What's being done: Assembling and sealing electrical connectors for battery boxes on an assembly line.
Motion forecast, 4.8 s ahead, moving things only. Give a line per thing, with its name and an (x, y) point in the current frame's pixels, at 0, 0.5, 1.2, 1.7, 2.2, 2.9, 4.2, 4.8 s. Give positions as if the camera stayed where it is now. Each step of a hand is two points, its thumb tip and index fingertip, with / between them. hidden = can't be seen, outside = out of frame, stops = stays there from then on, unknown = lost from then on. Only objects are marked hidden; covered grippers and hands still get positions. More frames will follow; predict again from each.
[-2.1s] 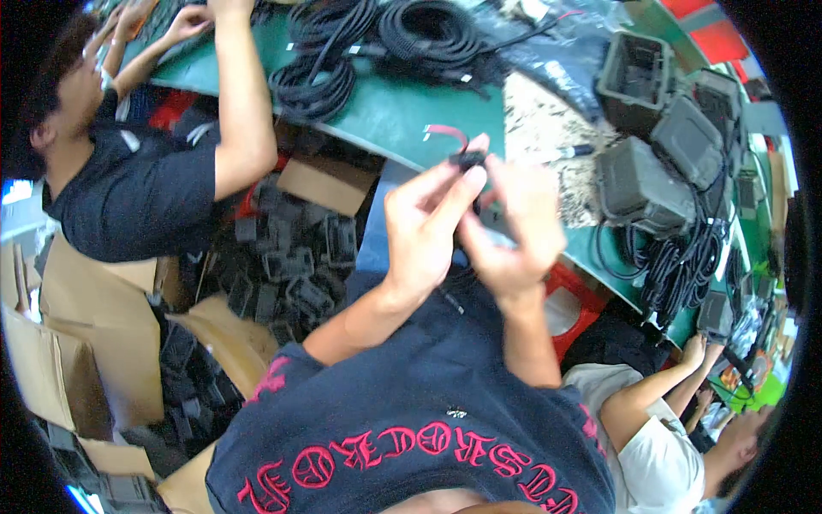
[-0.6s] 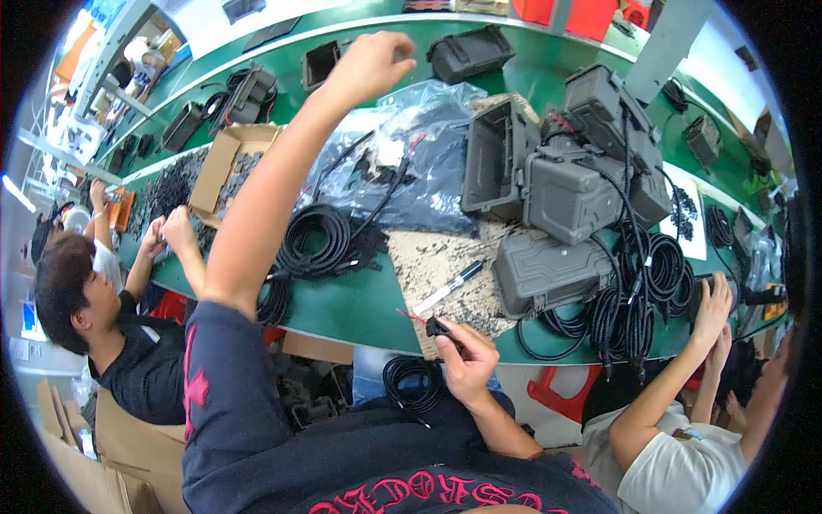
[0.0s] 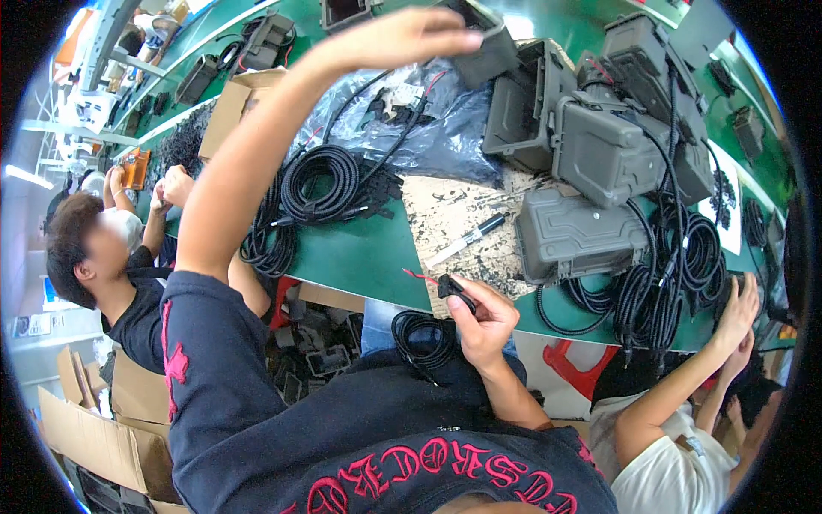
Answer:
coiled black cable with connector: (424, 341) (417, 347) (411, 353) (365, 399) (367, 396) (372, 393) (379, 373) (427, 344)
gray plastic battery box: (478, 45) (455, 26) (402, 105) (323, 335) (326, 357) (337, 348) (370, 292) (305, 265)
left hand: (476, 54)/(467, 32) (420, 38)/(427, 19) (387, 67)/(361, 83) (267, 298)/(285, 297) (291, 298)/(307, 308) (302, 289)/(316, 302) (318, 284)/(340, 291) (236, 297)/(253, 278)
right hand: (452, 298)/(457, 275) (452, 294)/(457, 272) (462, 287)/(470, 265) (374, 358)/(360, 346) (373, 361)/(363, 344) (376, 339)/(361, 332) (360, 315)/(363, 303) (407, 367)/(425, 354)

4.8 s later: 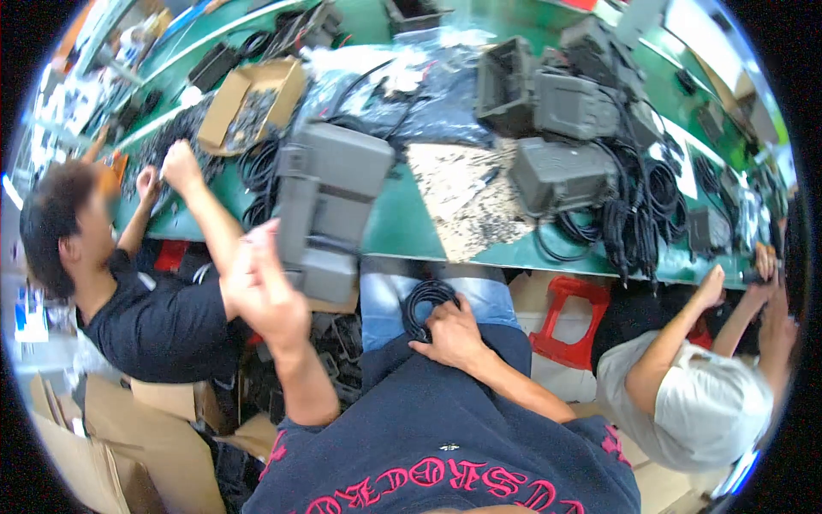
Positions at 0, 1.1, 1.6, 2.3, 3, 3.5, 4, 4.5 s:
gray plastic battery box: (327, 206) (607, 58) stops
coiled black cable with connector: hidden (321, 152) (376, 332) (410, 309) (353, 269) (375, 291) (391, 280) (402, 279)
small black rubber gasket: hidden hidden hidden (385, 168) (438, 216) (444, 237) (453, 263) (458, 273)
left hand: (258, 233)/(274, 220) (306, 179)/(311, 166) (326, 187)/(403, 202) (363, 266)/(389, 271) (331, 282)/(360, 296) (408, 277)/(428, 288) (435, 287)/(449, 282) (444, 306)/(453, 301)
right hand: (414, 338)/(430, 323) (365, 179)/(362, 150) (401, 349)/(379, 342) (388, 173)/(385, 160) (426, 194)/(422, 195) (458, 219)/(442, 218) (456, 267)/(446, 246) (462, 274)/(455, 259)

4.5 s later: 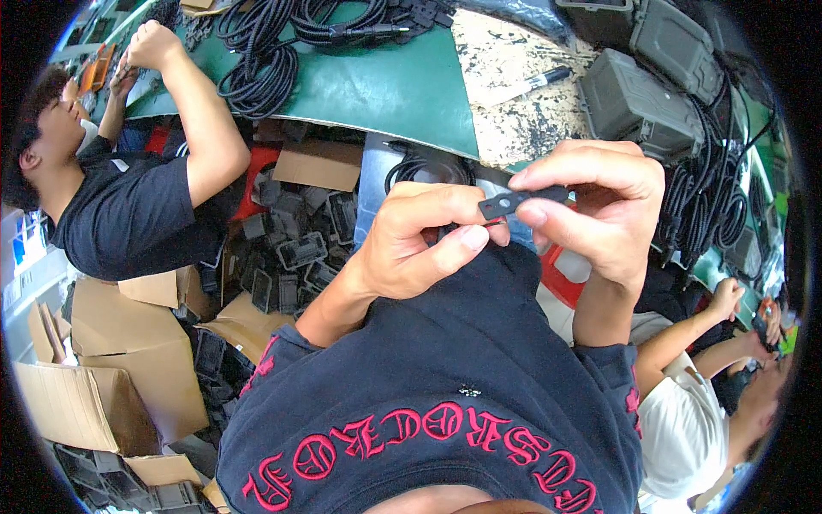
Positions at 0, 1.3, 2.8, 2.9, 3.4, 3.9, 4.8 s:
coiled black cable with connector: (428, 177) (401, 182) (416, 182) (416, 185) (447, 191) (435, 183) (437, 183)
small black rubber gasket: (520, 200) (464, 214) (478, 194) (474, 197) (458, 190) (413, 147) (446, 157)
white marker with black cap: (529, 85) (529, 85) (529, 85) (529, 85) (529, 85) (511, 88) (530, 118)
left hand: (482, 237)/(496, 233) (365, 262)/(453, 174) (465, 210)/(450, 176) (465, 215)/(452, 182) (454, 204)/(448, 170) (415, 162)/(424, 141) (440, 172)/(451, 146)
right hand: (524, 203)/(523, 179) (480, 223)/(485, 202) (486, 204)/(494, 171) (483, 217)/(490, 187) (491, 218)/(482, 195) (508, 110)/(501, 82) (629, 75)/(584, 123)

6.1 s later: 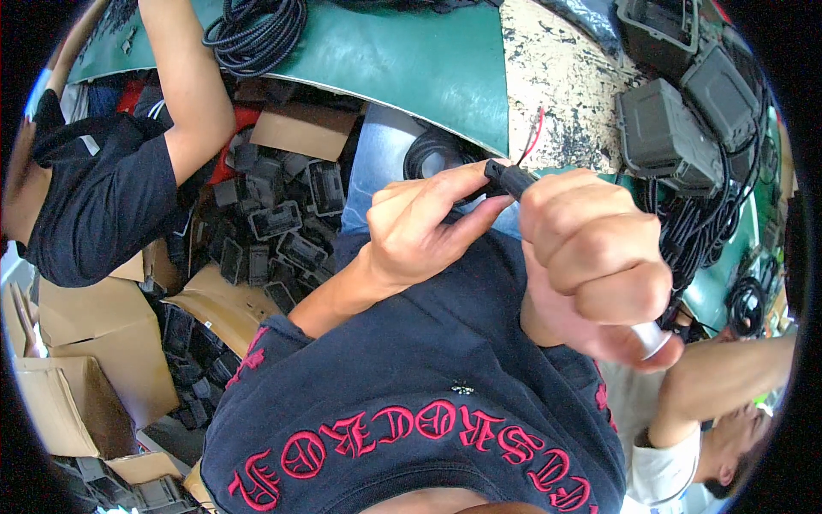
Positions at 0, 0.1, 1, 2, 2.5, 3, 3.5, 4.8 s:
coiled black cable with connector: (439, 161) (431, 162) (491, 187) (478, 214) (430, 251) (434, 238) (415, 225) (429, 127)
small black rubber gasket: (497, 173) (487, 172) (564, 134) (495, 218) (401, 238) (407, 231) (396, 226) (409, 93)
white marker with black cap: (581, 257) (569, 269) (567, 99) stops
gray plastic battery box: hidden hidden hidden (343, 175) (358, 246) (367, 243) (361, 248) (419, 96)
right hand: (681, 373)/(582, 304) (645, 398)/(571, 324) (561, 149)/(577, 132) (493, 225)/(521, 193) (423, 250)/(411, 227) (430, 241)/(420, 217) (423, 234)/(406, 213) (421, 139)/(428, 133)

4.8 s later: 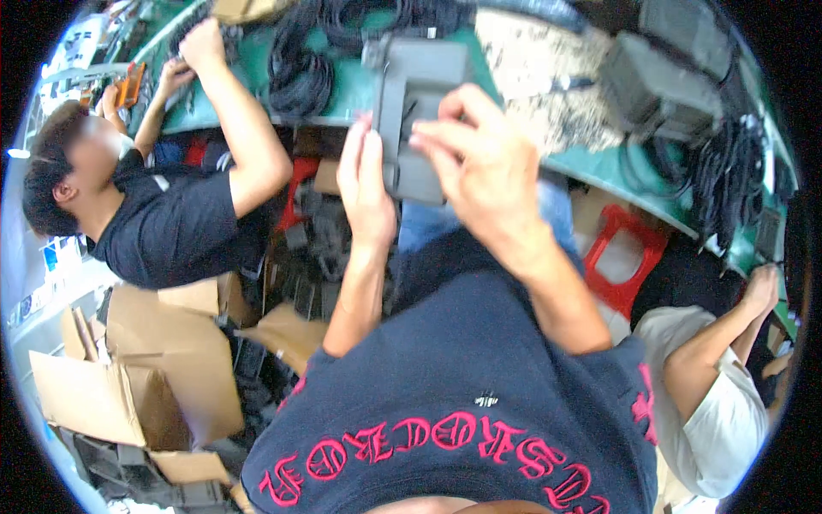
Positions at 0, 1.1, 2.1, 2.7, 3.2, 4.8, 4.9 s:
coiled black cable with connector: (430, 135) (767, 217) hidden hidden hidden hidden hidden
gray plastic battery box: hidden hidden outside outside hidden (292, 111) (308, 246)
coiled black cable with connector: hidden hidden outside outside outside outside (358, 18)
coiled black cable with connector: outside outside outside outside outside (410, 17) (379, 30)
right hand: (427, 145)/(430, 139) (750, 265)/(771, 231) unknown

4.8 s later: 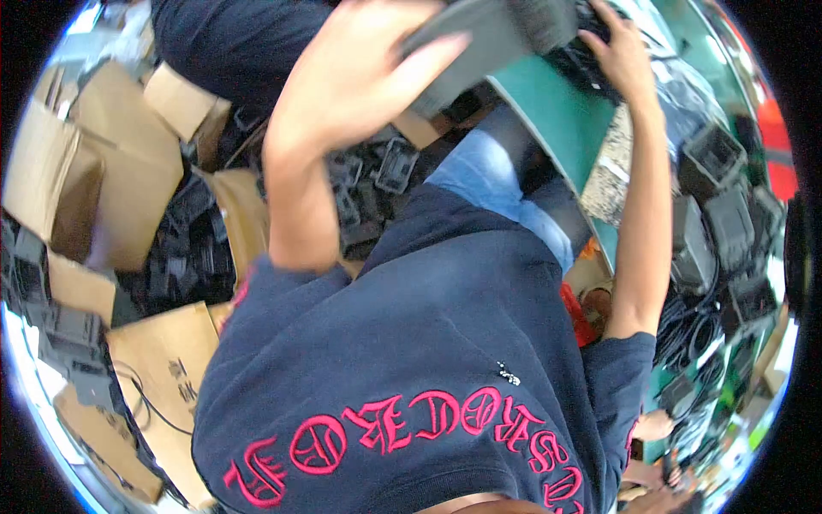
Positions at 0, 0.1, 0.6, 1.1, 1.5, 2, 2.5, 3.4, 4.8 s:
gray plastic battery box: (488, 45) (367, 142) hidden hidden hidden hidden hidden hidden hidden
coiled black cable with connector: (593, 45) (564, 32) (720, 72) (521, 230) (551, 192) (548, 183) (562, 194) (560, 191) (553, 205)
coiled black cable with connector: (584, 62) (557, 47) (575, 11) stops
small black rubber gasket: hidden hidden hidden hidden (607, 85) (621, 108) (596, 134) (568, 162) (558, 186)
left hand: (432, 50)/(417, 45) (351, 157)/(349, 152) (468, 115)/(495, 132) (417, 22)/(432, 17) (474, 54)/(500, 52) (522, 78)/(534, 90) (570, 142)/(578, 143) (554, 131)/(570, 147) (545, 182)/(547, 162)
right hand: (582, 26)/(593, 9) (581, 19)/outside (728, 101)/(749, 88) (524, 260)/(531, 248) (610, 88)/(614, 78) (622, 102)/(629, 89) (612, 144)/(618, 128) (565, 176)/(586, 167) (571, 204)/(577, 185)

